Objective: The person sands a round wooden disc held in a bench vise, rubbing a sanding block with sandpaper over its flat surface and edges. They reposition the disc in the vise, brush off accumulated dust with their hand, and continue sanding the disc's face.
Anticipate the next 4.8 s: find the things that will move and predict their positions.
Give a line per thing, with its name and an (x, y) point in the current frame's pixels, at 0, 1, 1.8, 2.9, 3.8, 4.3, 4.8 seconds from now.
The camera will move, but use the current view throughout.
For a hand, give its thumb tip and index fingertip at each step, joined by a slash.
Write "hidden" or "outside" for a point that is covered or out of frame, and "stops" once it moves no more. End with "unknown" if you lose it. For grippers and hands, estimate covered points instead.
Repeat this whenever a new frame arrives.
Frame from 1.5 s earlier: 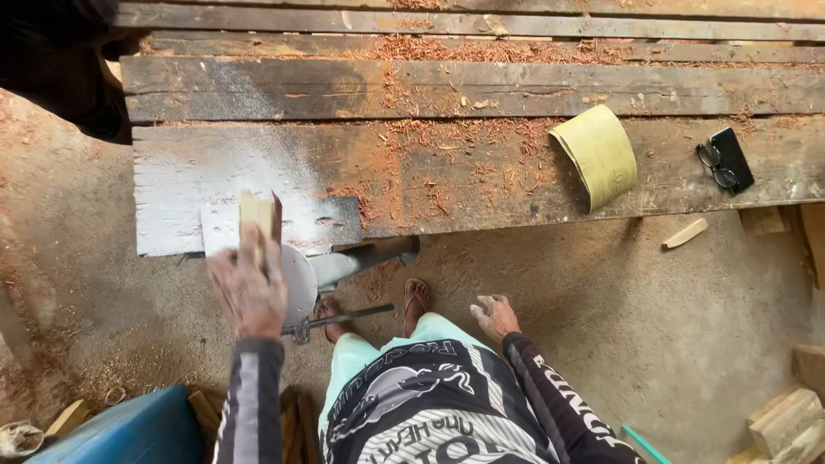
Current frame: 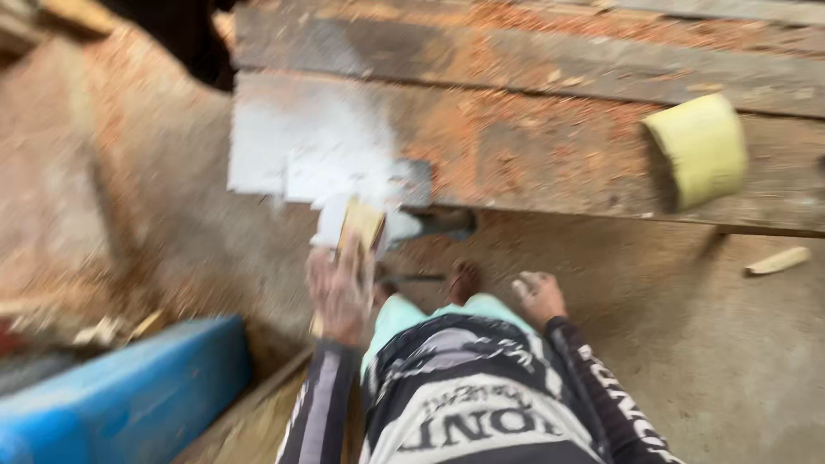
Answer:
wooden sanding block with sandpaper: (346, 263) (324, 244) (331, 261) (323, 207) (353, 265) (349, 240) (324, 216)
left hand: (368, 241)/(351, 216) (344, 238)/(320, 218) (342, 240)/(319, 221) (345, 202)/(324, 185) (367, 237)/(349, 215) (377, 226)/(361, 203) (353, 219)/(333, 197)
right hand: (510, 279)/(518, 269) (500, 284)/(509, 270) (493, 275)/(502, 259) (489, 274)/(499, 260) (489, 275)/(498, 261) (489, 272)/(498, 257) (497, 284)/(507, 271)

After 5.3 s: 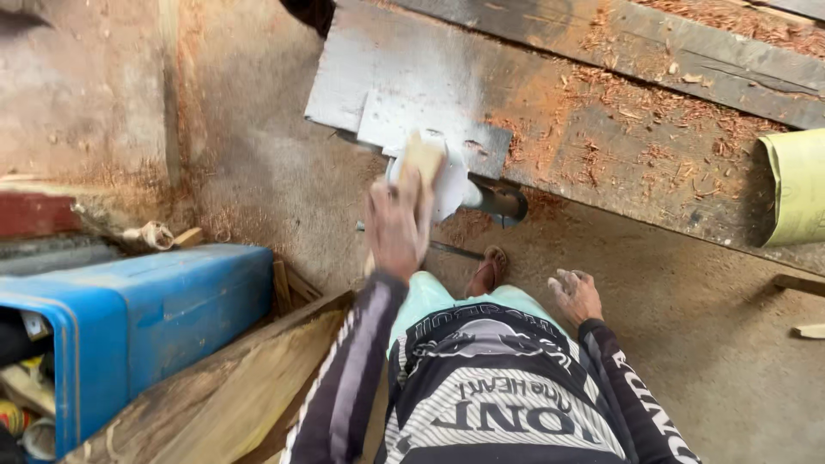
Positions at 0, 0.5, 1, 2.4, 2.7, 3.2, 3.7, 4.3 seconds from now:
wooden sanding block with sandpaper: (404, 202) (414, 232) (411, 180) (400, 162) (402, 170) (398, 166) (397, 175) (430, 222)
left hand: (422, 192)/(408, 165) (445, 212)/(430, 183) (442, 184)/(428, 156) (430, 163)/(412, 139) (430, 169)/(416, 148) (423, 174)/(404, 147) (420, 164)/(404, 143) (452, 232)/(448, 193)
right hand: (547, 276)/(557, 264) (545, 280)/(555, 268) (543, 283)/(554, 270) (548, 279)/(558, 266) (546, 280)/(557, 268) (545, 280)/(556, 269) (538, 270)/(546, 256) (446, 195)/(447, 177)

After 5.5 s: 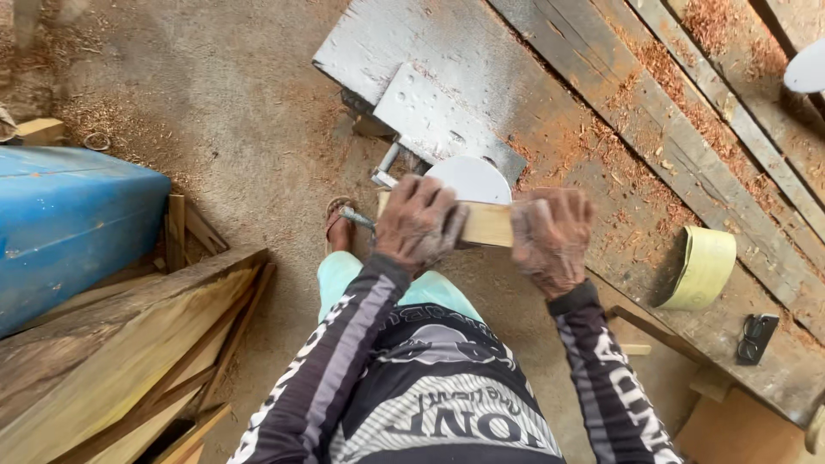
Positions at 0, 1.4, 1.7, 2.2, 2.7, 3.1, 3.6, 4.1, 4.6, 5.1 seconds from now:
wooden sanding block with sandpaper: (469, 222) (484, 187) (452, 228) (462, 232) (484, 216) (475, 233) (480, 222) (488, 195) (480, 172) (475, 171)
left hand: (455, 201)/(439, 199) (470, 172)/(452, 169) (439, 209)/(425, 208) (451, 212)/(435, 211) (474, 195)/(456, 191) (461, 216)/(447, 213) (467, 201)/(453, 197) (476, 178)/(460, 173) (461, 163)/(446, 159) (465, 156)/(452, 150)
right hand: (514, 205)/(529, 219) (530, 175)/(545, 184) (498, 215)/(512, 225) (506, 218)/(519, 224) (532, 193)/(548, 208) (521, 221)/(535, 232) (529, 205)/(542, 213) (538, 183)/(551, 196) (526, 167)/(537, 177) (522, 167)/(534, 174)

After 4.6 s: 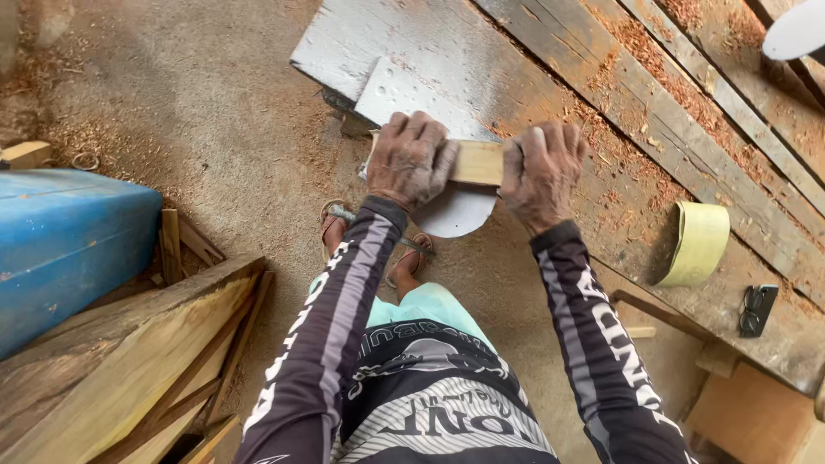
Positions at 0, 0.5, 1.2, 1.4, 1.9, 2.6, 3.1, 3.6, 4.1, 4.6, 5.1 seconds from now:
wooden sanding block with sandpaper: (465, 161) (460, 160) (464, 230) (458, 177) (475, 219) (440, 178) (435, 191) (435, 209) (437, 219) (437, 227) (457, 235)
left hand: (446, 153)/(430, 151) (449, 146)/(436, 141) (451, 198)/(440, 186) (436, 154)/(426, 146) (473, 188)/(456, 180) (429, 150)/(412, 156) (415, 162)/(398, 164) (420, 183)/(403, 185) (420, 193)/(402, 199) (421, 204)/(403, 210) (446, 211)/(429, 214)
right hand: (510, 152)/(522, 161) (505, 152)/(518, 159) (504, 212)/(515, 214) (477, 180)/(501, 176) (506, 201)/(524, 214) (465, 166)/(482, 177) (456, 180)/(476, 193) (461, 200)/(476, 207) (463, 215)/(478, 217) (466, 221)/(470, 223) (485, 223)/(499, 230)

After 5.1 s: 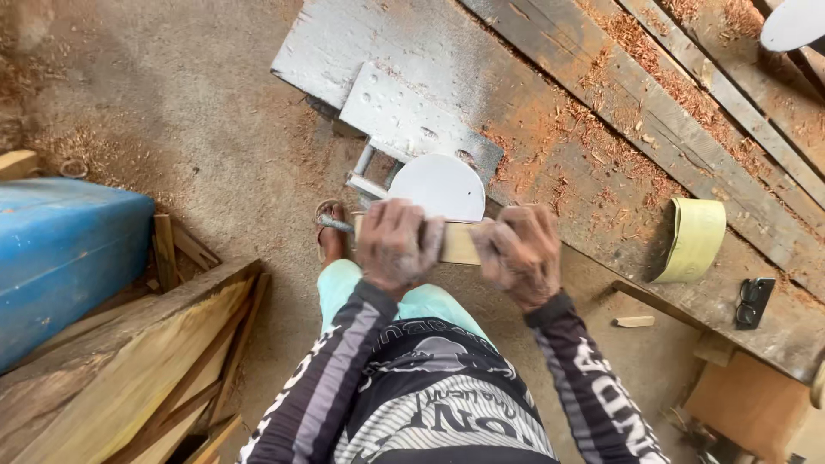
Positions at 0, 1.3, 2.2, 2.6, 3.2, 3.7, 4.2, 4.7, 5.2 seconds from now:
wooden sanding block with sandpaper: (449, 241) (416, 208) (428, 186) (462, 171) (435, 205) (428, 212) (434, 223) (443, 234) (446, 248)
left hand: (437, 217)/(420, 220) (399, 178)/(382, 182) (411, 160)/(394, 165) (446, 154)/(424, 160) (415, 178)/(398, 185) (406, 185)/(389, 187) (415, 200)/(401, 207) (422, 204)/(408, 212) (431, 219)/(415, 225)
right hand: (476, 229)/(491, 236) (441, 209)/(454, 207) (447, 173)/(469, 183) (480, 158)/(503, 170) (457, 190)/(475, 200) (449, 199)/(469, 208) (464, 212)/(480, 220) (472, 217)/(491, 232) (473, 233)/(488, 241)

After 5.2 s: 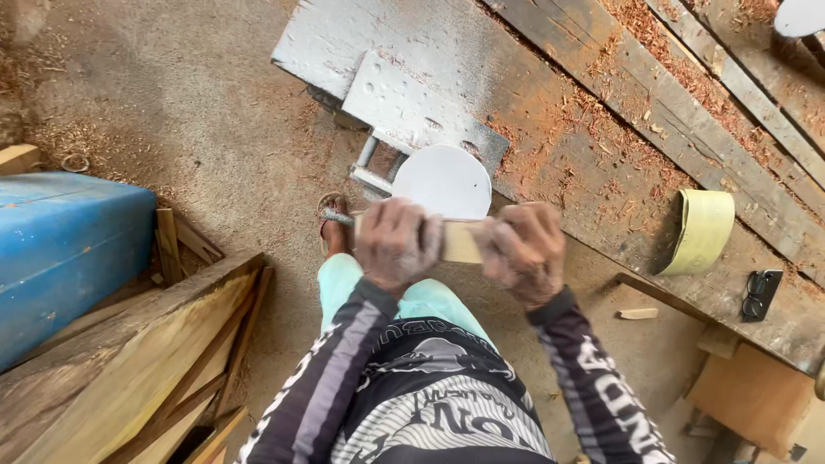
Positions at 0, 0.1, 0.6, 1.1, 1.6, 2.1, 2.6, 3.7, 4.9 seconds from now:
wooden sanding block with sandpaper: (451, 240) (478, 210) (482, 186) (475, 171) (484, 297) (472, 278) (461, 200) (473, 188) (443, 257)
left hand: (436, 211)/(420, 217) (469, 181)/(447, 187) (468, 161)/(450, 165) (463, 141)/(445, 144) (478, 271)/(464, 272) (481, 253)/(469, 245) (477, 150)/(445, 156) (511, 146)/(482, 146) (466, 209)/(448, 207)
right hand: (478, 225)/(493, 233) (510, 192)/(528, 207) (512, 163)/(536, 182) (505, 153)/(528, 173) (490, 311)/(521, 289) (470, 307)/(486, 284) (449, 225)/(466, 199) (455, 214)/(476, 200) (426, 272)/(443, 257)

